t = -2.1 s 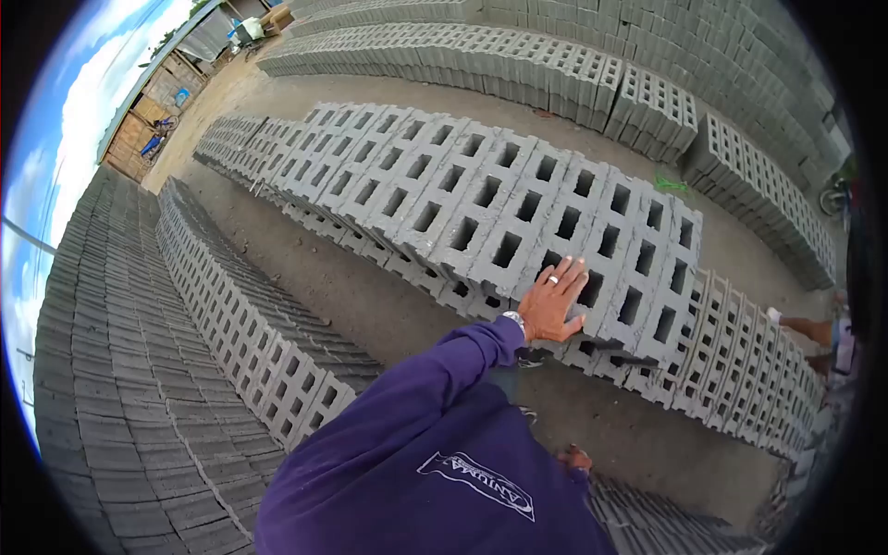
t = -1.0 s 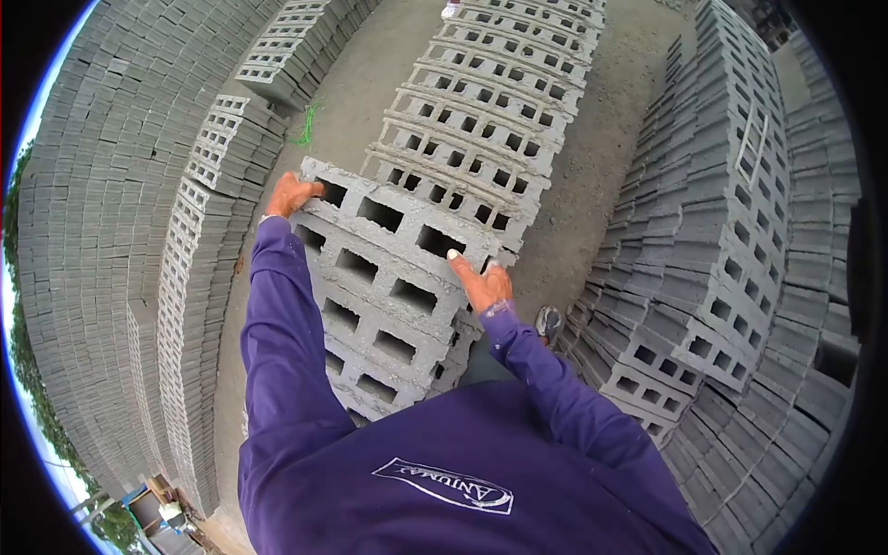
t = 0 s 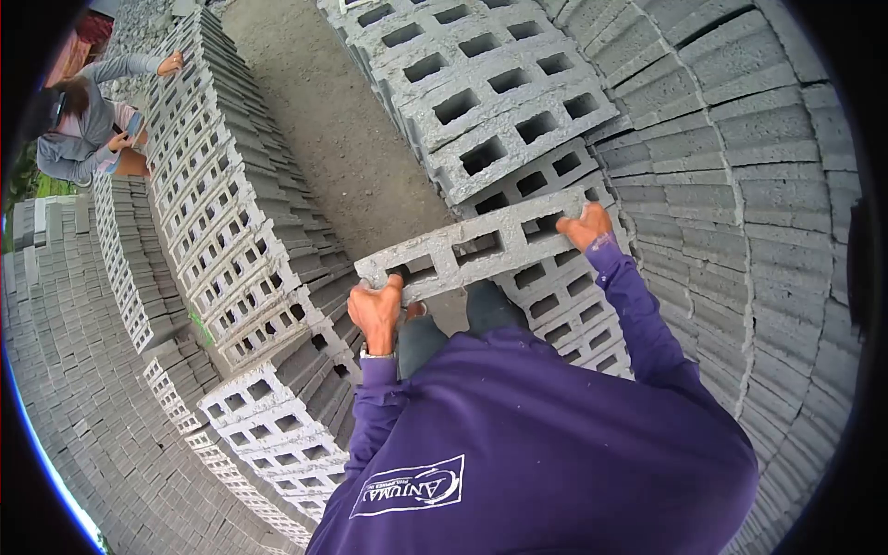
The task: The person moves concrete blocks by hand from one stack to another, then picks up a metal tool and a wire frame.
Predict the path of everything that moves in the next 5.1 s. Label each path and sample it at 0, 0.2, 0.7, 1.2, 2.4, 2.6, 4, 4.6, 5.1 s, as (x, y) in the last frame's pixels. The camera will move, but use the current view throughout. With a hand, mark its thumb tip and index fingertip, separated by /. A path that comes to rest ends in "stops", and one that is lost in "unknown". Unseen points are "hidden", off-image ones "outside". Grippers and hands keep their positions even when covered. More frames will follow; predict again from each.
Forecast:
gray three-hole concrete block: (477, 248) (517, 213) (525, 200) (527, 202) (565, 170) stops
gray three-hole concrete block: (235, 402) (235, 402) (235, 402) (235, 402) (235, 402) (234, 402) (528, 272) (554, 253) (583, 226)
left hand: (393, 277)/(378, 289) (444, 249)/(426, 269) (462, 238)/(460, 249) (468, 249)/(466, 250) (218, 421)/(208, 424) (214, 415)/(205, 418) (455, 306)/(445, 326) (493, 291)/(490, 304) (525, 262)/(516, 276)
right hand: (562, 224)/(582, 224) (588, 182)/(603, 181) (558, 183)/(580, 166) (548, 191)/(562, 187) (322, 362)/(336, 332) (284, 395)/(299, 358) (601, 240)/(614, 236) (570, 242)/(588, 227) (601, 215)/(615, 216)

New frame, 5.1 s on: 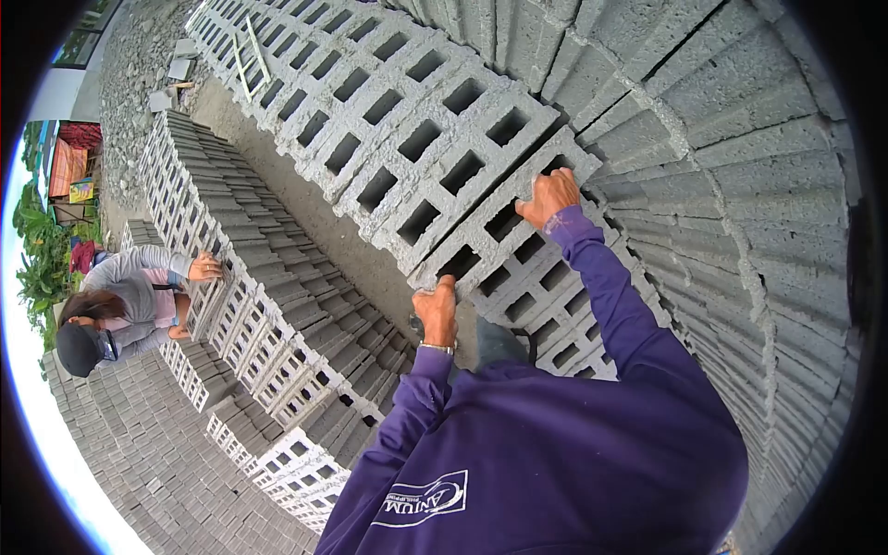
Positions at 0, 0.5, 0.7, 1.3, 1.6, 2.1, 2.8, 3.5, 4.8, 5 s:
gray three-hole concrete block: (284, 459) (284, 459) (284, 459) (284, 459) (285, 457) (289, 458) (509, 304) (518, 288) (546, 251) (546, 251)
left hand: (448, 277)/(445, 293) (451, 272)/(448, 292) (440, 279)/(443, 301) (258, 468)/(254, 475) (273, 462)/(275, 463) (254, 481)/(252, 490) (445, 344)/(440, 363) (464, 333)/(464, 341) (296, 474)/(292, 467) (282, 492)/(275, 496)
right hand: (522, 203)/(541, 199) (518, 191)/(541, 182) (518, 196)/(543, 179) (322, 434)/(332, 408) (307, 456)/(326, 426) (328, 428)/(348, 415) (578, 252)/(594, 240) (535, 274)/(554, 256) (394, 388)/(407, 363) (358, 457)/(367, 430)

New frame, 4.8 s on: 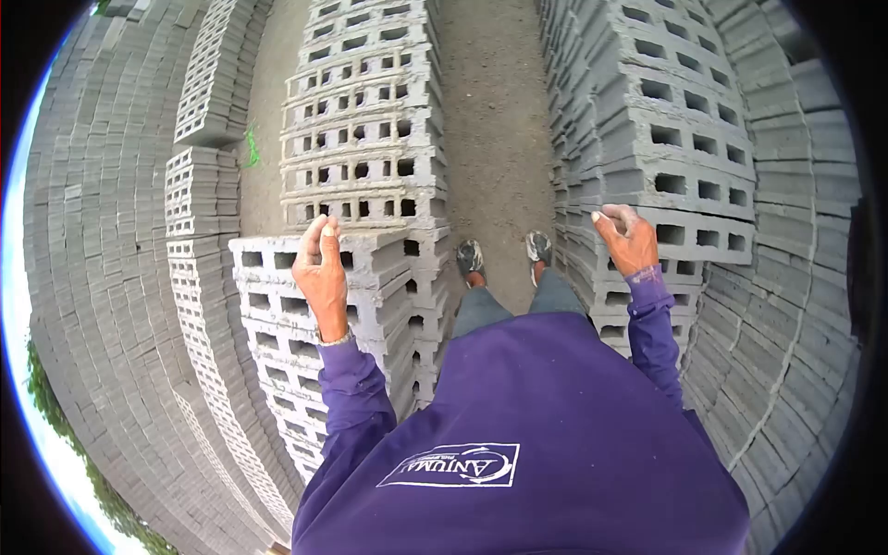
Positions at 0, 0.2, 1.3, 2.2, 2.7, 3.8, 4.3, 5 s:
gray three-hole concrete block: (287, 259) (287, 259) (452, 283) (679, 293) (686, 291) (702, 284) stops
gray three-hole concrete block: (293, 305) (293, 305) (293, 305) (293, 305) (293, 305) (293, 305) (295, 304) (407, 347)
left hand: (328, 229)/(325, 218) (240, 253)/(222, 254) (343, 265)/(311, 267) (624, 286)/(611, 298) (637, 290)/(623, 300) (261, 298)/(242, 295) (256, 295)/(257, 293) (307, 348)/(289, 336)
right hand: (597, 217)/(608, 210) (446, 264)/(469, 244) (531, 288)/(540, 293) (697, 297)/(709, 293) (697, 292)/(702, 296) (494, 308)/(510, 289) (359, 328)/(397, 310) (484, 339)/(497, 336)

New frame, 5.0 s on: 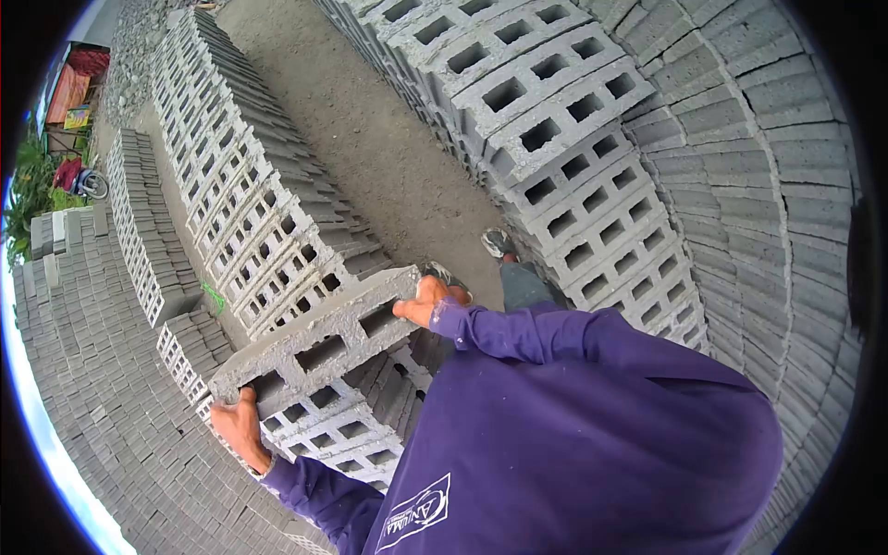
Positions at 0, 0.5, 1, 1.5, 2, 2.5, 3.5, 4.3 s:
gray three-hole concrete block: (320, 352) (568, 196) (581, 180) (597, 166) (610, 151) (624, 173) stops
gray three-hole concrete block: (296, 412) (296, 412) (296, 412) (296, 412) (296, 412) (296, 412) (334, 398) (603, 218)
left hand: (246, 392)/(238, 392) (494, 236)/(486, 261) (524, 231)/(513, 229) (543, 209)/(526, 222) (548, 196)/(532, 212) (256, 422)/(250, 421) (264, 432)/(257, 445) (551, 259)/(545, 285)
right hand: (397, 308)/(420, 301) (627, 163)/(638, 160) (601, 169)/(617, 156) (614, 157)/(625, 152) (623, 144)/(637, 134) (421, 294)/(430, 272) (402, 361)/(428, 352) (656, 180)/(663, 175)

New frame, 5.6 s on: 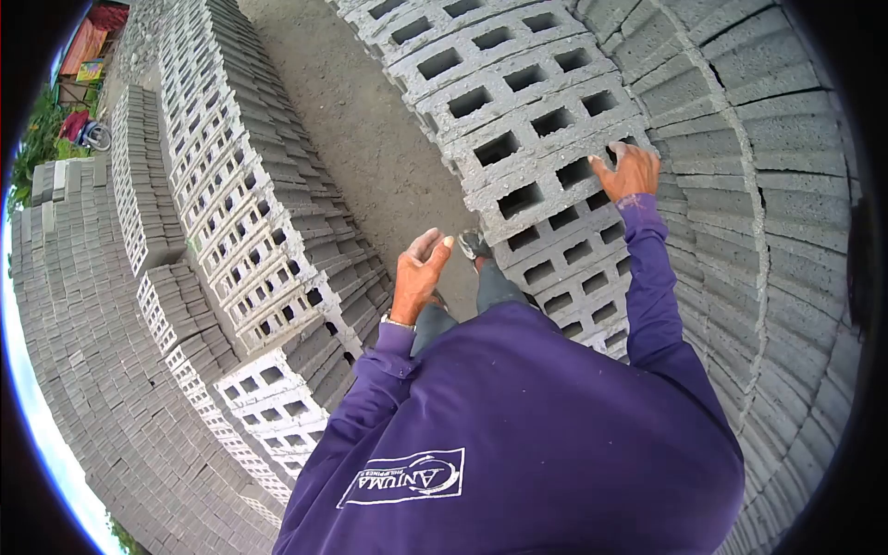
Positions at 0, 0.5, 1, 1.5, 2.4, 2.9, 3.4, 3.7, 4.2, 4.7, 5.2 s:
gray three-hole concrete block: (248, 384) (248, 384) (249, 384) (303, 369) (560, 247) (570, 239) (601, 219) stops
gray three-hole concrete block: (272, 413) (272, 413) (272, 413) (272, 413) (272, 413) (272, 413) (272, 413) (272, 413) (272, 413) (273, 414) (327, 421)
left hand: (450, 242)/(436, 234) (212, 399)/(204, 404) (228, 392)/(227, 392) (234, 395)/(226, 402) (486, 279)/(475, 286) (505, 278)/(503, 284) (544, 254)/(527, 276) (411, 309)/(404, 298) (250, 429)/(236, 432) (247, 420)/(244, 422) (259, 444)/(249, 451)
right hand: (594, 156)/(615, 149) (309, 356)/(325, 330) (282, 383)/(313, 350) (380, 339)/(402, 336) (592, 241)/(609, 233) (586, 232)/(598, 231) (615, 209)/(633, 206) (606, 209)/(618, 200) (316, 404)/(339, 370) (298, 419)/(335, 389) (399, 393)/(422, 387)

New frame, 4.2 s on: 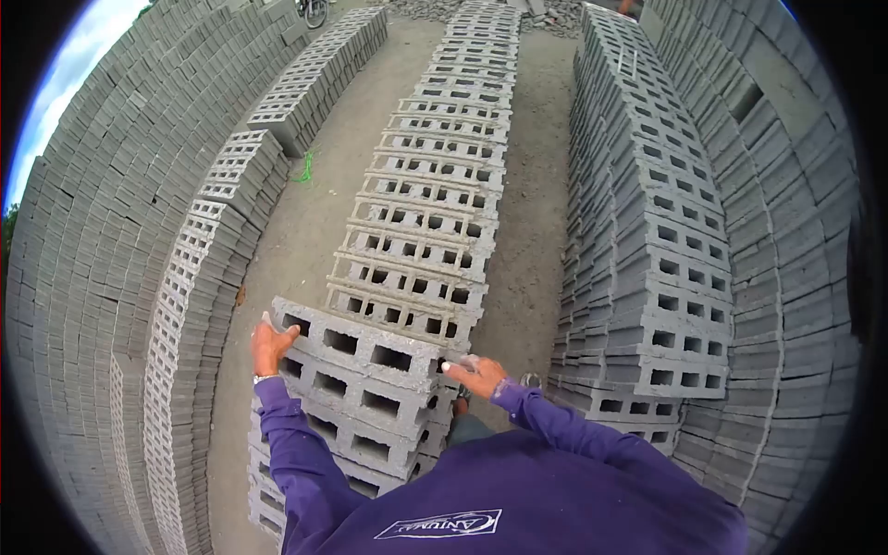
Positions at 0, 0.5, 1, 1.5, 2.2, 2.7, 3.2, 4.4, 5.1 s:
gray three-hole concrete block: (340, 341) (344, 343) (471, 389) (642, 420) (650, 413) (680, 416) stops
gray three-hole concrete block: (330, 384) (330, 384) (330, 384) (330, 384) (330, 384) (330, 384) (330, 384) (358, 397) (612, 464)
left hand: (296, 331)/(265, 317) (288, 320)/(275, 320) (381, 350)/(348, 347) (594, 410)/(580, 418) (605, 413)/(601, 414) (642, 416)/(629, 424) (615, 414)/(599, 405) (281, 369)/(268, 365) (564, 450)/(551, 457)
right hand: (447, 369)/(465, 362) (406, 369)/(440, 375) (529, 411)/(534, 422) (679, 429)/(683, 432) (661, 415)/(669, 416) (686, 418)/(692, 420) (705, 403)/(712, 405) (426, 424)/(449, 428) (651, 473)/(653, 475)

